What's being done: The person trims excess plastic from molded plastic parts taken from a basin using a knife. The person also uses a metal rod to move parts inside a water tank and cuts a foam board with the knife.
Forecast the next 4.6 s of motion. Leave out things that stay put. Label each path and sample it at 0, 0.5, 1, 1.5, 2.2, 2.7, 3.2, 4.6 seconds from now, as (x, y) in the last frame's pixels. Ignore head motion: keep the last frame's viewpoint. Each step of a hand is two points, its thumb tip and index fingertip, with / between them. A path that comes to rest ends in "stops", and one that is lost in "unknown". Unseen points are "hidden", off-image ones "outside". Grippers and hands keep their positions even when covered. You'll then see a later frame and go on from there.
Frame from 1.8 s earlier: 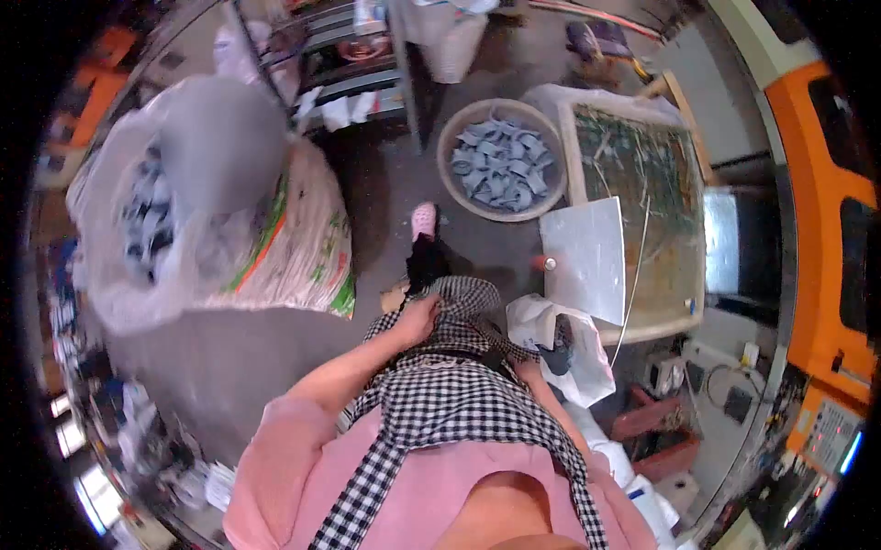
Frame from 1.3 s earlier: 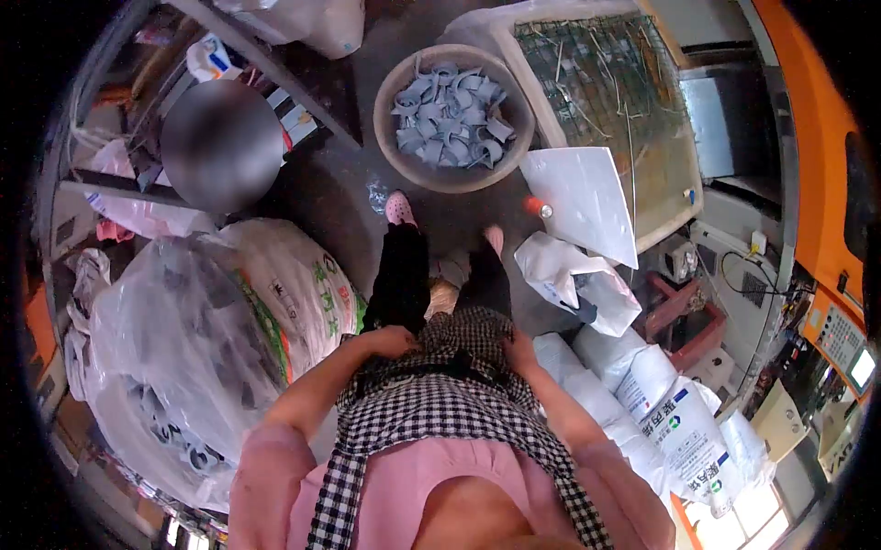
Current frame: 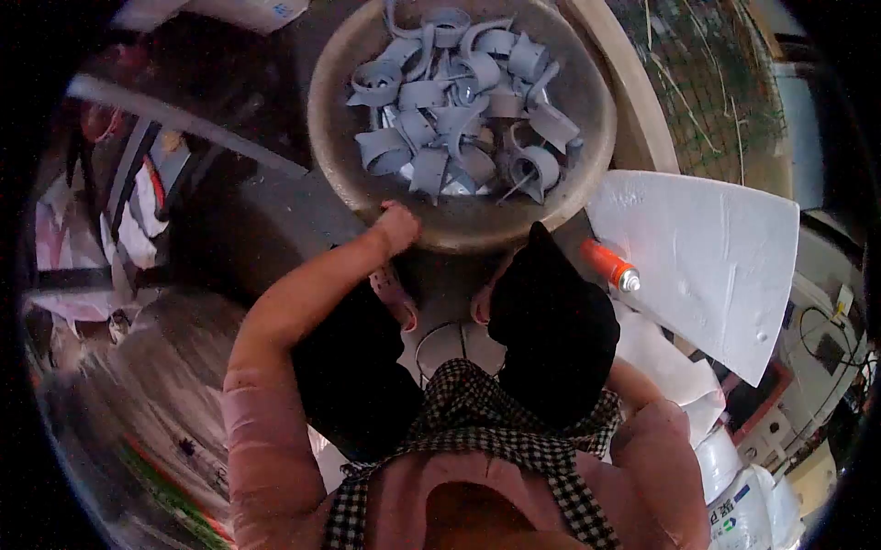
round beige basin: (461, 110) (461, 134) (475, 127) (471, 137) stops
gray plastic jug top with handle: (553, 126) (553, 126) (560, 149) (556, 141) (496, 161) (510, 199) (539, 220) (532, 206)
left hand: (402, 237)/(403, 230) (397, 259)/(403, 243) (396, 240)/(406, 228) (401, 257)/(405, 244) (519, 334)/(470, 225) (486, 358)/(466, 356) (522, 385)/(518, 402) (401, 432)/(320, 324)
right hand: (491, 285)/(492, 280) (573, 195)/(580, 182) (570, 188)/(580, 174) (561, 163)/(574, 132) (577, 270)/(571, 179) (535, 314)/(570, 204) (549, 292)/(621, 227) (578, 225)/(584, 184)

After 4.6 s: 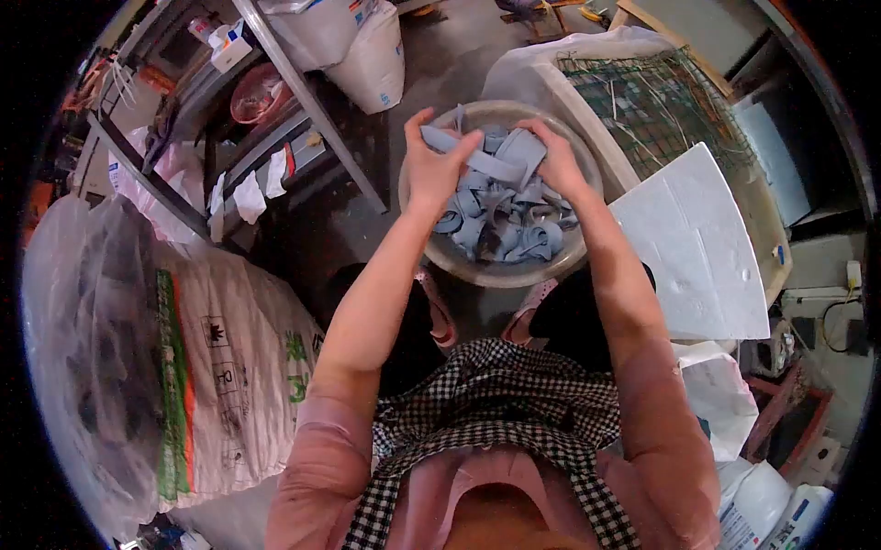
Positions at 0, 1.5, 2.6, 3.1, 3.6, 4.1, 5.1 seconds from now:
red-handled knife: (289, 161) (289, 161) (289, 161) (289, 161) (289, 161) (289, 161) (311, 98)
gray plastic jug top with handle: (513, 157) (410, 156) (529, 145) (481, 122) (488, 144) (331, 160) (271, 159)
left hand: (453, 122)/(438, 113) (411, 166)/(410, 179) (518, 177)/(495, 138) (472, 137)/(464, 121) (473, 158)/(447, 150) (314, 163)/(319, 168) (249, 179)/(273, 177)
right hand: (532, 155)/(522, 125) (500, 226)/(511, 214) (555, 146)/(539, 114) (545, 133)/(534, 103) (503, 146)/(506, 117) (357, 121)/(353, 113) (312, 111)/(316, 116)

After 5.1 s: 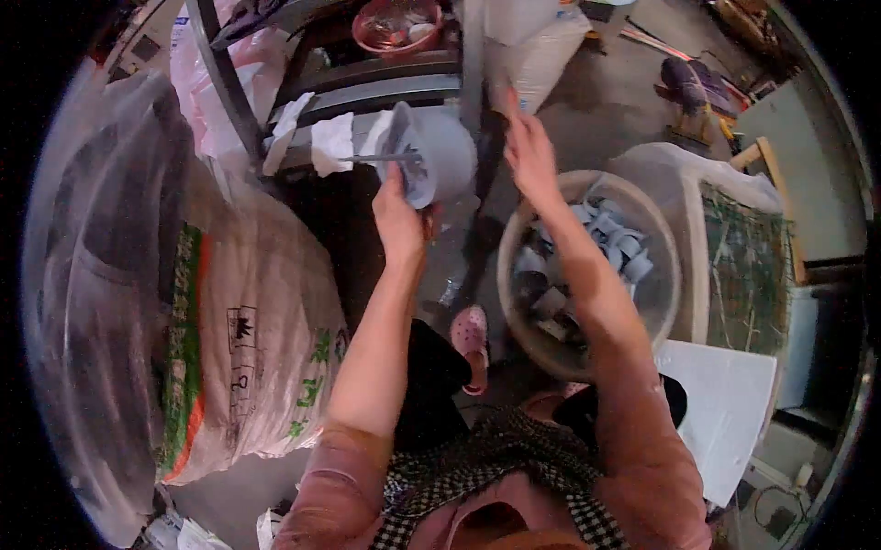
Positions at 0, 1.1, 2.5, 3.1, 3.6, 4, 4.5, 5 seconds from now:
red-handled knife: (511, 99) hidden hidden hidden (677, 315) (676, 306) (679, 297) (718, 285)
gray plastic jug top with handle: (429, 155) (685, 308) (682, 306) (675, 317) (612, 325) (578, 349) (570, 338) (570, 338)
gray plastic jug top with handle: hidden hidden hidden hidden hidden (560, 307) (562, 297) (647, 295)
left hand: (384, 166)/(418, 179) (676, 295)/(656, 330) (679, 292)/(653, 314) (679, 295)/(653, 313) (620, 311)/(596, 301) (583, 344)/(568, 325) (566, 301)/(547, 289) (608, 311)/(642, 302)
right hand: (509, 122)/(502, 124) (675, 330)/(678, 313) (657, 326)/(662, 303) (665, 330)/(662, 317) (676, 324)/(676, 328) (679, 315)/(679, 323) (681, 304)/(683, 313) (711, 290)/(704, 293)

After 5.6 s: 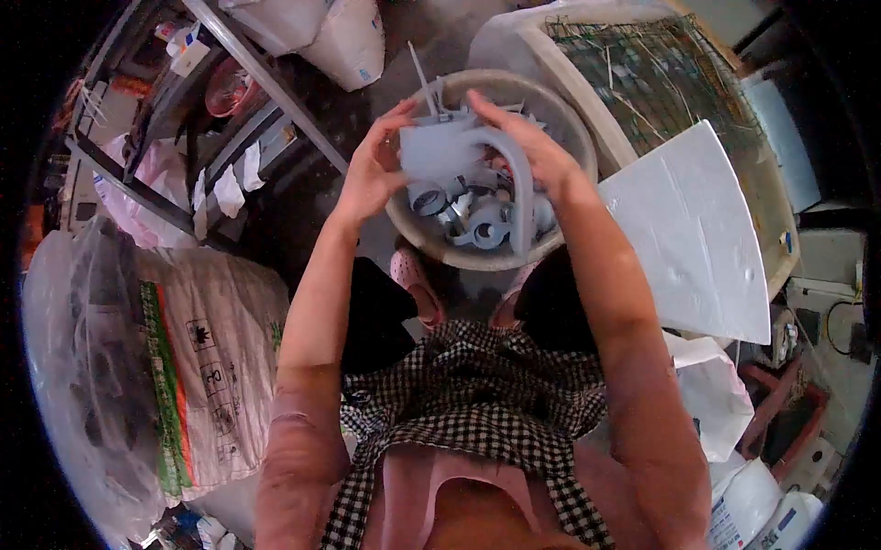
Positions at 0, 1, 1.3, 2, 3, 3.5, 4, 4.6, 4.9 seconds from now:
red-handled knife: hidden hidden hidden hidden hidden hidden (545, 131) (525, 120) (512, 95)
gray plastic jug top with handle: (440, 151) (398, 118) (428, 130) (436, 121) (456, 117) (464, 119) (469, 181) (497, 179) (497, 179)
gray plastic jug top with handle: (421, 190) (421, 190) (421, 190) (421, 190) (421, 190) (421, 190) (421, 190) (420, 188) (387, 145)
left hand: (423, 172)/(418, 122) (363, 127)/(393, 123) (362, 126)/(399, 127) (373, 118)/(410, 128) (393, 106)/(433, 127) (413, 110)/(442, 126) (452, 179)/(446, 189) (420, 186)/(424, 190) (375, 157)/(382, 152)
right hand: (479, 93)/(460, 125) (473, 113)/(474, 111) (463, 147)/(452, 124) (446, 149)/(446, 126) (459, 142)/(449, 128) (486, 140)/(480, 132) (544, 133)/(559, 140) (524, 122)/(543, 132) (513, 101)/(531, 112)

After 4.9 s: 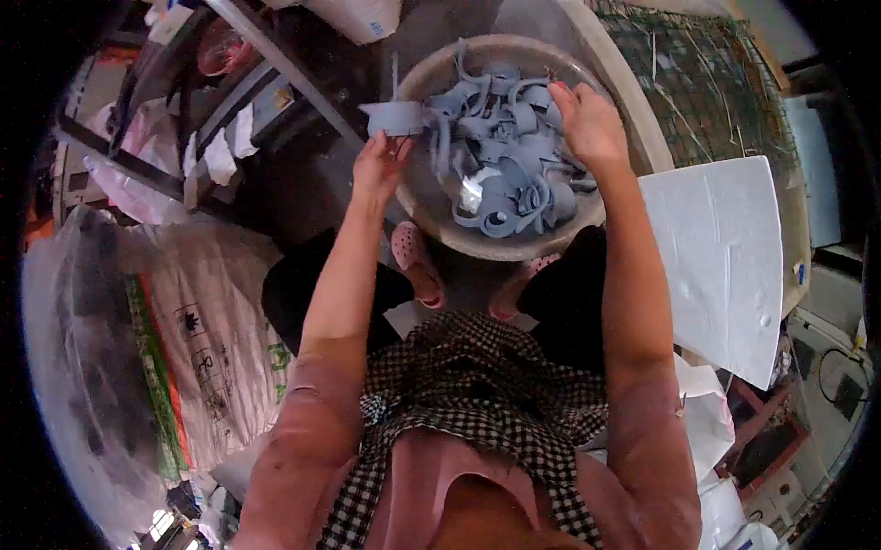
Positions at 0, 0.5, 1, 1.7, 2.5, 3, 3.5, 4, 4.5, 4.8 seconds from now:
red-handled knife: (555, 82) (520, 116) (517, 93) (506, 88) hidden hidden hidden hidden (511, 117) (547, 133)
gray plastic jug top with handle: (395, 118) (458, 133) (424, 101) (447, 122) (458, 136) (468, 138) (472, 126) (480, 118) (440, 105) (458, 155)
left hand: (380, 132)/(389, 125) (400, 94)/(437, 89) (348, 102)/(405, 91) (431, 123)/(430, 98) (356, 114)/(448, 149) (362, 113)/(435, 152) (370, 106)/(442, 130) (389, 95)/(453, 133) (378, 98)/(427, 125) (436, 153)/(435, 161)
right hand: (556, 91)/(573, 105) (494, 89)/(477, 108) (531, 72)/(490, 92) (486, 101)/(491, 103) (482, 159)/(478, 135) (474, 159)/(468, 128) (469, 166)/(466, 133) (486, 154)/(478, 129) (513, 136)/(516, 132) (549, 140)/(568, 147)

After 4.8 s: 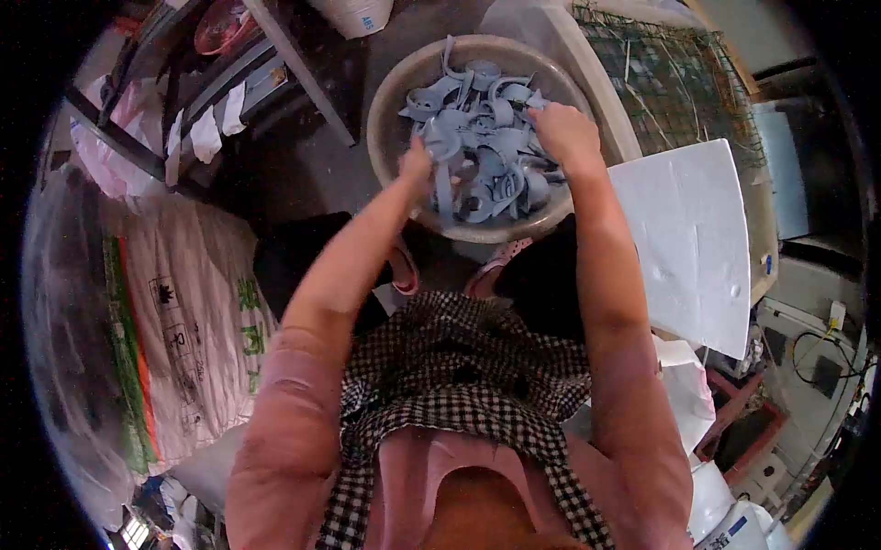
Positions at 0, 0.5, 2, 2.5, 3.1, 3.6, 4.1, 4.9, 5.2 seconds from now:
red-handled knife: (530, 113) (565, 104) (492, 66) hidden hidden hidden hidden (578, 114) (588, 100)
gray plastic jug top with handle: hidden hidden (402, 55) (310, 100) (322, 105) (344, 96) (431, 104) (466, 171) (508, 148)
left hand: (422, 134)/(419, 144) (450, 164)/(439, 162) (378, 56)/(414, 54) (386, 53)/(431, 60) (399, 52)/(445, 61) (411, 50)/(457, 62) (438, 56)/(469, 73) (428, 160)/(417, 159) (525, 201)/(522, 199)
right hand: (532, 118)/(549, 127) (568, 105)/(580, 120) (499, 71)/(492, 83) (467, 127)/(456, 102) (466, 131)/(463, 106) (470, 126)/(459, 101) (505, 135)/(495, 123) (580, 113)/(590, 128) (590, 102)/(599, 117)

